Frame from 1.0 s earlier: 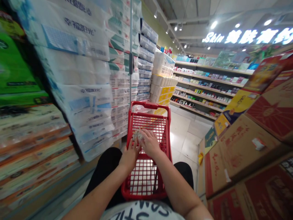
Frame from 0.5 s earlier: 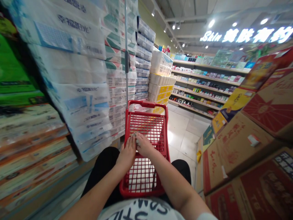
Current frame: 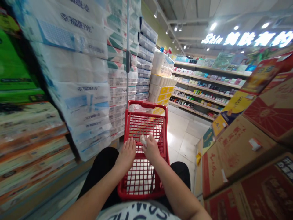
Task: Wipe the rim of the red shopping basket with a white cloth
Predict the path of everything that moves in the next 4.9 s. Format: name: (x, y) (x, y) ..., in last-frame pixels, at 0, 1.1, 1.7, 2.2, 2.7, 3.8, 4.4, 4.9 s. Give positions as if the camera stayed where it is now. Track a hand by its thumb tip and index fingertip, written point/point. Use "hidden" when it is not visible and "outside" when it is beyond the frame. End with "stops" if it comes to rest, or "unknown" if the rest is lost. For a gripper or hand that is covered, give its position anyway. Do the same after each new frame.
white cloth: (144, 141) (143, 143) (142, 148) (155, 140) (151, 142) (147, 143) (151, 131) (149, 130)
left hand: (131, 152)/(135, 142) (132, 152)/(137, 142) (132, 151)/(138, 142) (131, 151)/(138, 142) (131, 154)/(138, 141) (141, 137)/(137, 133) (139, 135)/(138, 134) (138, 134)/(137, 134)
right hand: (144, 147)/(142, 140) (146, 149)/(142, 141) (147, 153)/(141, 145) (155, 147)/(154, 138) (155, 146)/(153, 136) (149, 146)/(146, 139) (154, 137)/(151, 129) (152, 134)/(148, 127)

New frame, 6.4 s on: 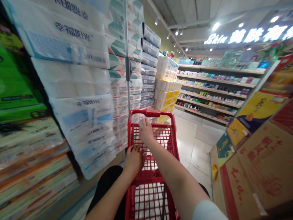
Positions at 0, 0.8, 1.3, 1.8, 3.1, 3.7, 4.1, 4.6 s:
white cloth: (142, 120) (156, 127) (163, 133) (156, 134) (140, 133) (146, 137) (150, 137) (156, 131)
left hand: (145, 153)/(145, 152) (146, 153)/(146, 151) (146, 154)/(146, 151) (145, 155)/(146, 151) (147, 148)/(144, 151) stops
right hand: (141, 130)/(142, 119) (159, 134)/(155, 128) (167, 135)/(163, 130) (158, 141)/(153, 136) (145, 135)/(140, 131) (151, 137)/(146, 136) (157, 139)/(151, 138) (154, 137)/(151, 135)

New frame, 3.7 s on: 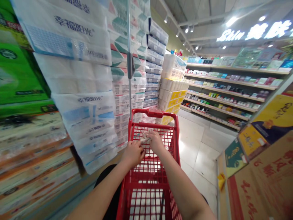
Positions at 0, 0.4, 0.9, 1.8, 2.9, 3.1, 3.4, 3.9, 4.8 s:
white cloth: (146, 138) (150, 138) (157, 133) (162, 135) (159, 138) (155, 136) (152, 139) (155, 139) (152, 141)
right hand: (151, 139)/(146, 138) (157, 142)/(151, 140) (154, 139)/(151, 137) (163, 138)/(162, 133) (161, 140)/(156, 135) (158, 142)/(153, 136) (156, 142)/(150, 139) (157, 142)/(152, 138) (154, 143)/(150, 140)

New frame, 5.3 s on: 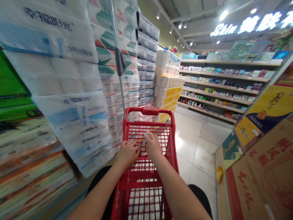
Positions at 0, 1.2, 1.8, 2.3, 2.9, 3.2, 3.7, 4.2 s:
white cloth: (146, 137) (148, 135) (151, 144) (144, 150) (153, 142) (157, 142) (154, 145) (156, 145)
right hand: (147, 142)/(143, 137) (150, 140)/(144, 135) (152, 146)/(148, 143) (149, 149)/(144, 145) (154, 146)/(150, 143) (158, 144)/(155, 140) (154, 149)/(153, 137) (158, 148)/(155, 139)

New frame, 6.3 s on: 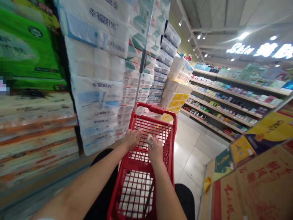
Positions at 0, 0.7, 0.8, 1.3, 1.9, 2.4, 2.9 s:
white cloth: (150, 140) (153, 138) (145, 142) (157, 139) (158, 140) (156, 141) (162, 139)
right hand: (148, 148)/(145, 139) (151, 148)/(147, 138) (150, 149)/(145, 139) (157, 146)/(153, 138) (159, 147)/(155, 138) (161, 147)/(157, 139) (162, 146)/(158, 137)

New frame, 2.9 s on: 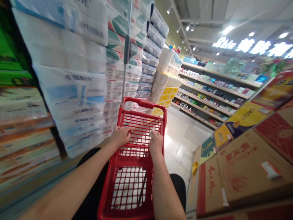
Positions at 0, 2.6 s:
right hand: (153, 140)/(148, 132) (156, 129)/(158, 121)

